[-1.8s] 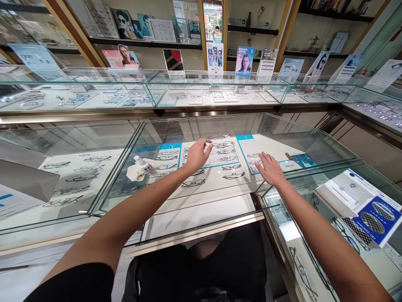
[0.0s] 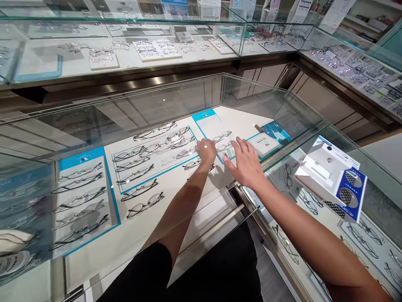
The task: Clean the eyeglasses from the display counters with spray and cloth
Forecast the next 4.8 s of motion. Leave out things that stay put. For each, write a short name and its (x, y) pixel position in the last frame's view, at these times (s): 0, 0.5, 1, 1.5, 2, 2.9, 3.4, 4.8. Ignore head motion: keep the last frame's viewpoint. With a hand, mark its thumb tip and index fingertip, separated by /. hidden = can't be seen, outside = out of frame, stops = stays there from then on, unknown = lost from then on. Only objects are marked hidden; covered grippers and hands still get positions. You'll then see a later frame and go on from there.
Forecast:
clear-frame eyeglasses: (222, 137) (217, 152) (197, 220) (198, 252) (172, 154) stops
pale thin-frame eyeglasses: (225, 147) (225, 147) (225, 147) (225, 147) (225, 147) (225, 147) (225, 147) (223, 164)
left hand: (213, 142)/(214, 144) (204, 161)/(205, 163) (182, 230)/(179, 233) (153, 299)/(157, 280) (154, 169)/(156, 168) (145, 187)/(150, 176) (213, 205)/(215, 208) (212, 168)/(212, 169)

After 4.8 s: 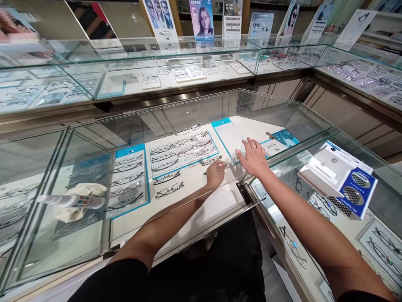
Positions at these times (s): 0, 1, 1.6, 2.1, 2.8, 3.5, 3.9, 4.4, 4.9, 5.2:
pale thin-frame eyeglasses: (234, 163) (203, 190) (204, 163) stops
display case drawer with metal edge: (202, 231) (202, 231) (202, 231) (202, 231) (183, 246) (179, 238) (176, 235) (169, 232) (161, 229) (161, 229)
left hand: (224, 164)/(224, 166) (178, 200)/(178, 201) (184, 168)/(186, 169) (184, 169)/(187, 168) (145, 278)/(112, 240) (141, 259)/(104, 228) (136, 247)/(106, 225) (136, 235)/(110, 224) (137, 227)/(114, 224) (166, 214)/(162, 203)

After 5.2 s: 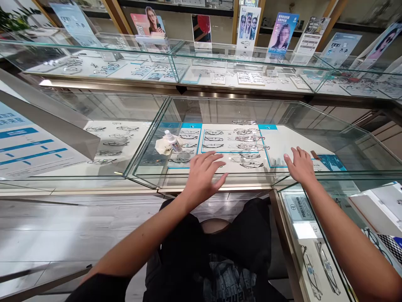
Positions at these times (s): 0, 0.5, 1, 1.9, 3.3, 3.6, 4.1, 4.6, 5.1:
thin metal-frame eyeglasses with tag: (245, 122) (245, 122) (249, 130) (221, 97) (226, 109) (234, 110) (226, 111) (216, 107) (226, 107)
left hand: (223, 174)/(224, 165) (254, 145)/(253, 144) (250, 141)/(247, 143) (215, 96)/(215, 100) (217, 109)/(217, 114) (220, 112)/(220, 116) (212, 105)/(213, 110) (203, 99)/(205, 105) (217, 108)/(217, 111)
right hand: (286, 155)/(292, 149) (286, 154)/(291, 148) (286, 155)/(290, 149) (219, 101)/(220, 106) (224, 108)/(230, 103) (226, 108)/(233, 101) (235, 111)/(237, 104) (233, 106)/(242, 101) (215, 116)/(215, 105)

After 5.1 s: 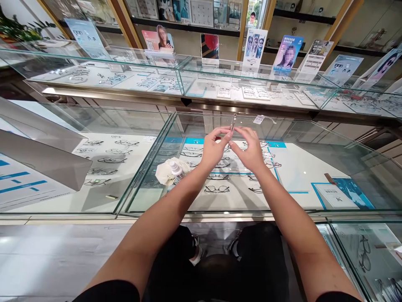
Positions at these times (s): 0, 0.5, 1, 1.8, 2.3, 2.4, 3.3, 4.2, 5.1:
thin metal-frame eyeglasses with tag: (237, 127) (241, 124) (251, 124) (249, 125) (241, 122) (237, 123) (234, 135) (241, 131) (240, 132)
small white spray bottle: (178, 173) (178, 173) (178, 173) (179, 148) (209, 135) (209, 135) (218, 144) (199, 130) (197, 131)
left hand: (232, 133)/(232, 135) (236, 134)/(238, 134) (185, 177)/(150, 157) (189, 148)/(189, 144) (204, 114)/(212, 140) (204, 117)/(210, 144) (223, 135)/(217, 151) (204, 136)/(203, 133) (192, 134)/(188, 124)
right hand: (230, 142)/(230, 129) (233, 138)/(232, 133) (243, 134)/(242, 131) (242, 134)/(240, 133) (235, 136)/(232, 137) (233, 137)/(230, 140) (235, 137)/(230, 142) (241, 132)/(236, 135) (241, 133)/(236, 136)

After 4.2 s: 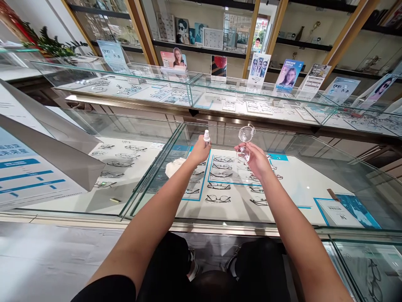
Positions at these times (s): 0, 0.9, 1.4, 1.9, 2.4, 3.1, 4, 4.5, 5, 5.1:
thin metal-frame eyeglasses with tag: (246, 143) (245, 144) (245, 144) (245, 142) (240, 146) (232, 151) (231, 158) stops
cream cleaning cloth: (175, 169) (175, 169) (177, 165) (216, 146) (223, 149) stops
left hand: (211, 146)/(210, 143) (199, 143)/(197, 134) (194, 164)/(194, 163) (220, 139)/(216, 138) (222, 141)/(221, 144) (225, 144)/(225, 143) (228, 152)/(229, 154) (230, 148)/(229, 153) (229, 155)/(229, 156) (229, 157)/(228, 158)
right hand: (246, 144)/(241, 147) (246, 145)/(241, 147) (245, 146)/(240, 148) (246, 145)/(241, 147) (241, 147)/(236, 150) (233, 153)/(228, 157) (232, 156)/(227, 162) stops

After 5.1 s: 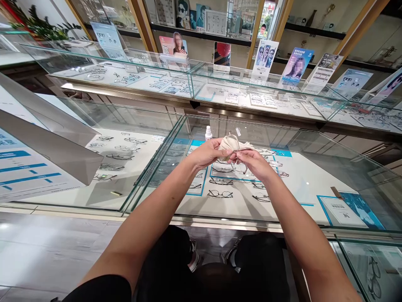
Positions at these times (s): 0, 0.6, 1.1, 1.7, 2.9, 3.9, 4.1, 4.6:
thin metal-frame eyeglasses with tag: (236, 154) (236, 156) (236, 156) (235, 155) (247, 137) (238, 141) (236, 135) (239, 140)
cream cleaning cloth: (231, 146) (232, 146) (232, 144) (231, 146) (230, 145) (235, 155) (236, 158) (235, 164)
left hand: (236, 154)/(234, 154) (238, 151)/(233, 149) (234, 144)/(233, 144) (232, 138)/(233, 150) (223, 130)/(230, 137) unknown
right hand: (236, 154)/(230, 158) (234, 154)/(229, 160) (235, 152)/(230, 158) (235, 153)/(230, 158) (252, 150)/(244, 150) (247, 150)/(235, 149) (246, 139)/(243, 141) (239, 145)/(236, 144)

